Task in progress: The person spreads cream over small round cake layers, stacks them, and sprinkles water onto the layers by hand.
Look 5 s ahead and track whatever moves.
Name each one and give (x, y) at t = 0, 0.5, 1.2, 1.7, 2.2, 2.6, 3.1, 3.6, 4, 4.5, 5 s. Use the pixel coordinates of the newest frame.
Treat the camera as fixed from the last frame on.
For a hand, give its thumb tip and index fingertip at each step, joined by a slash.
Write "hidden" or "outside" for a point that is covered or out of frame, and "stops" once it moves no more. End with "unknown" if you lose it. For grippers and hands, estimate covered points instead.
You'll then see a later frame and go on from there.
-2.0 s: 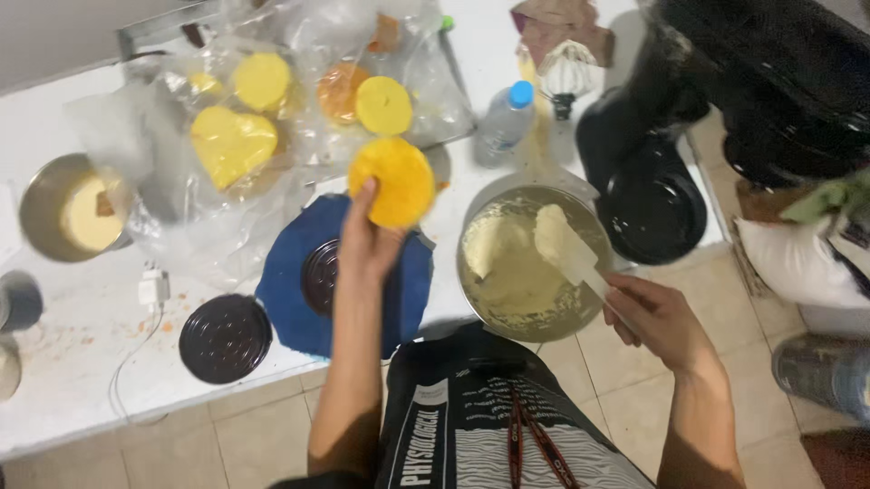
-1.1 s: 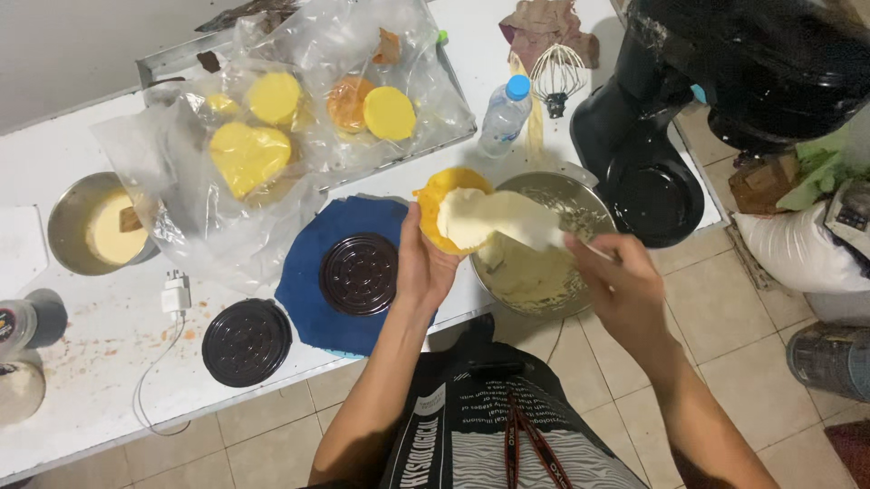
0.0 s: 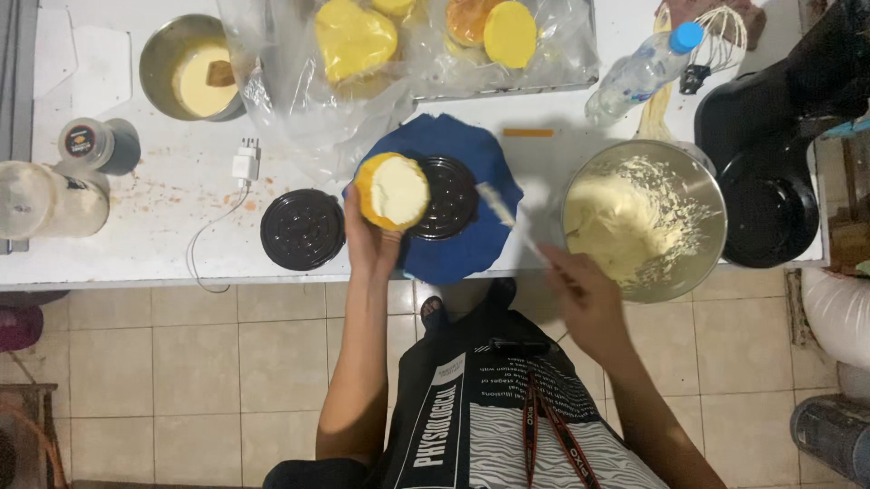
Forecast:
round yellow cake layer: (391, 192) (382, 196) (446, 190) (434, 190) (434, 192) (433, 196) (431, 195) (435, 197) (435, 196) (429, 195) (428, 195)
white spatula: (514, 227) (467, 216) (520, 231) (520, 205) (506, 168) (517, 169) (493, 170) (508, 173) (484, 173) (503, 146) (500, 165)
left hand: (346, 179)/(378, 169) (341, 189)/(368, 178) (421, 164)/(422, 171) (408, 204)/(376, 165) (443, 234)/(389, 161) (431, 251)/(384, 170) (429, 243)/(386, 170) (451, 244)/(395, 166) (445, 232)/(406, 173) (442, 267)/(385, 206) (426, 244)/(396, 193)
right hand: (554, 272)/(544, 245) (494, 247)/(477, 225) (542, 278)/(536, 249) (503, 251)/(515, 226) (473, 217)/(494, 188) (484, 216)/(498, 184) (467, 221)/(482, 185) (477, 221)/(499, 182) (462, 225)/(490, 186) (474, 201)/(506, 161) (477, 214)/(486, 183)

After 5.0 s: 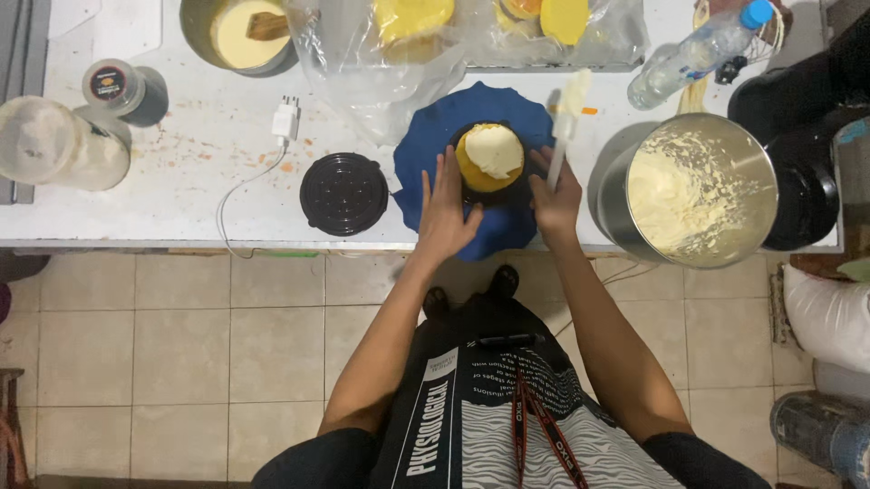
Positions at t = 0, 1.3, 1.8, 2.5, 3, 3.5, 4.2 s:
white spatula: (564, 129) (522, 128) (522, 129) (539, 132) (535, 133) stops
left hand: (480, 208)/(456, 153) (515, 210)/(460, 149) (510, 211)/(465, 145) (498, 202)/(443, 149) (492, 195)/(462, 119) (503, 200)/(465, 116) (481, 186)/(471, 155)
right hand: (536, 179)/(546, 148) (521, 186)/(518, 145) (523, 186)/(523, 148) (521, 189)/(524, 154) (522, 189)/(521, 158) (510, 184)/(521, 159) (513, 184)/(521, 163)

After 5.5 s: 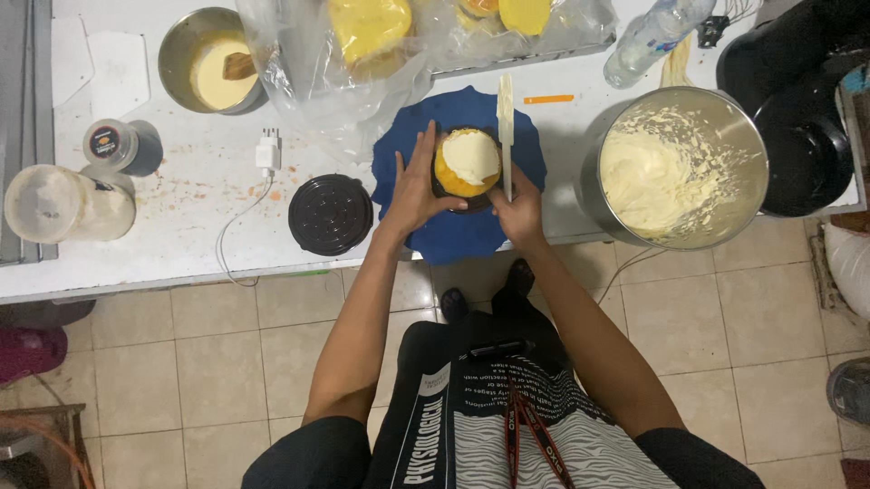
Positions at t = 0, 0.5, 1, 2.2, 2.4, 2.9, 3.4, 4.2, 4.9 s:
white spatula: (506, 136) (523, 151) (504, 159) (483, 171) (475, 173) (459, 178) (490, 185) (660, 185) (669, 195)
left hand: (470, 210)/(432, 122) (468, 208)/(419, 135) (444, 204)/(411, 173) (455, 192)/(426, 153) (455, 189)/(427, 152) (460, 190)/(430, 153) (463, 192)/(429, 153) (468, 202)/(435, 125) (476, 184)/(433, 107)
right hand: (488, 182)/(499, 156) (531, 201)/(534, 176) (528, 205)/(520, 184) (503, 206)/(496, 182) (496, 212)/(488, 188) (475, 220)/(473, 195) (499, 203)/(492, 192) (669, 234)/(675, 198) (688, 226)/(692, 207)

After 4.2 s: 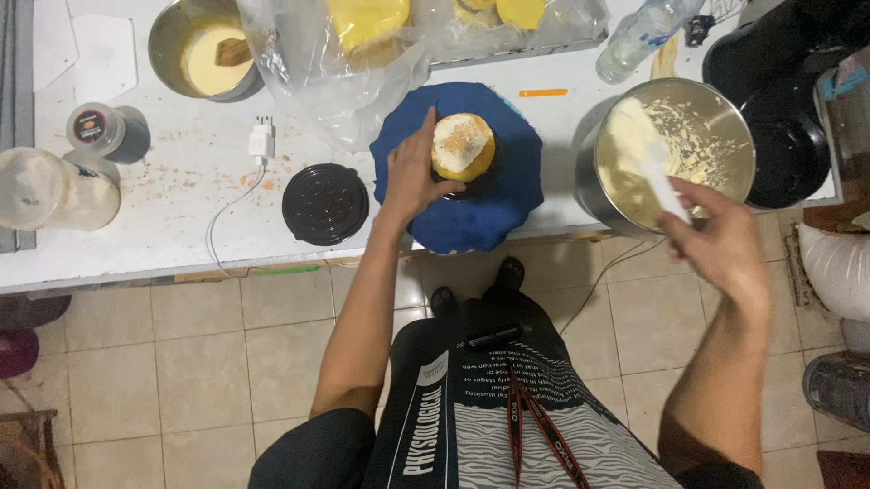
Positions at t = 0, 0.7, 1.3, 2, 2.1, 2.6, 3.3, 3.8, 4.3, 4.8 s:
white spatula: (652, 170) (658, 184) (646, 190) (666, 201) stops
small yellow cake scrap: hidden hidden hidden hidden hidden hidden (303, 113) (477, 210) (471, 185) (463, 178)
clear plastic bag: (340, 62) (340, 62) (340, 62) outside outside outside (371, 75) stops
left hand: (464, 190)/(432, 111) (473, 170)/(430, 93) (327, 106)/(284, 106) outside outside outside (303, 117)/(291, 111) (472, 210)/(454, 207) (475, 195)/(455, 188) (464, 188)/(452, 182)
right hand: (662, 216)/(667, 181) (677, 212)/(680, 194) (648, 199)/(674, 179) outside outside outside (401, 12)/outside (494, 214)/(497, 186) (485, 191)/(488, 184) (512, 162)/(513, 139)

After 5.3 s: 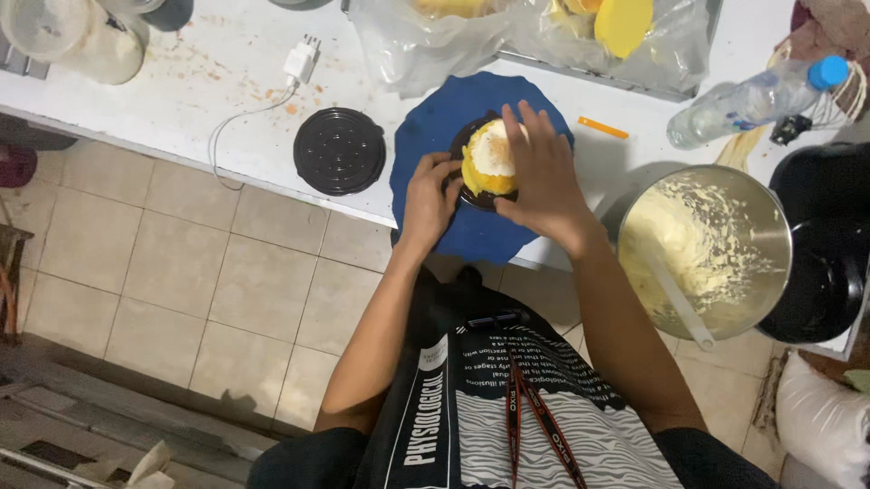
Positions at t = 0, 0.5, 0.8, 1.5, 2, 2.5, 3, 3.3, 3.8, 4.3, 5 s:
round yellow cake layer: (495, 156) (489, 159) (496, 153) (506, 149) (509, 146) (511, 142) (510, 145) (509, 147) (510, 146) (506, 147) (493, 153)
small yellow cake scrap: (470, 177) (467, 175) (467, 172) (485, 174) (484, 173) (445, 177) (434, 176) (441, 176) (475, 159) (481, 163) hidden
left hand: (460, 180)/(464, 163) (474, 194)/(466, 154) (473, 198)/(463, 146) (493, 197)/(475, 141) (487, 187)/(475, 135) (427, 175)/(447, 150) (426, 172)/(451, 152) (432, 169)/(445, 149) (473, 160)/(462, 146) (480, 167)/(470, 153) (470, 181)/(468, 156)
right hand: (499, 203)/(503, 107) (491, 201)/(472, 112) (496, 192)/(481, 102) (504, 193)/(500, 94) (508, 193)/(502, 91) (506, 190)/(507, 88) (504, 190)/(505, 89) (504, 191)/(504, 90) (502, 193)/(506, 92) (496, 190)/(504, 93) (486, 201)/(486, 101)

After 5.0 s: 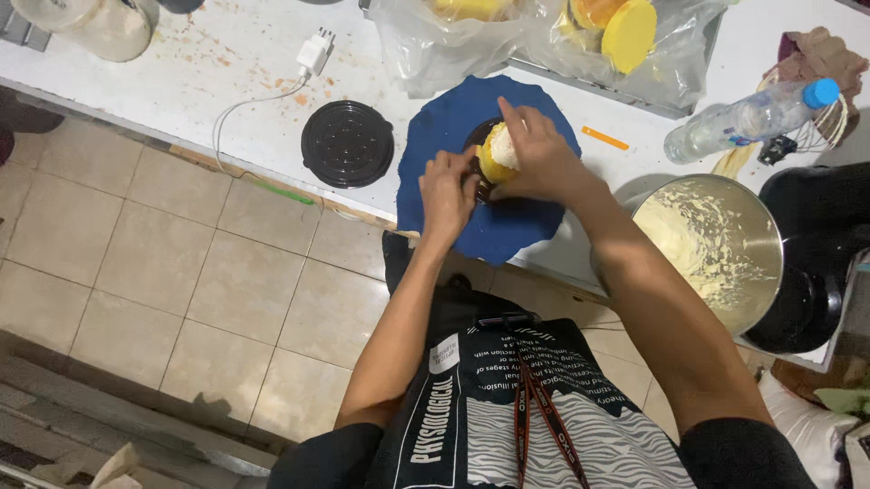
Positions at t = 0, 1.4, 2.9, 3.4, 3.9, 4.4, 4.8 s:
round yellow cake layer: (500, 152) (517, 153) (514, 157) stops
left hand: (476, 179)/(475, 154) (484, 169)/(482, 167) (511, 203)/(491, 106) (506, 215)/(494, 113) (487, 126)/(488, 55) (595, 84)/(610, 61) (688, 80)/(702, 55)
right hand: (492, 198)/(498, 99) (538, 156)/(561, 110) (559, 203)/(593, 158) (553, 204)/(594, 156) (578, 173)/(593, 154) (795, 207)/(831, 178) (731, 133)/(757, 100)

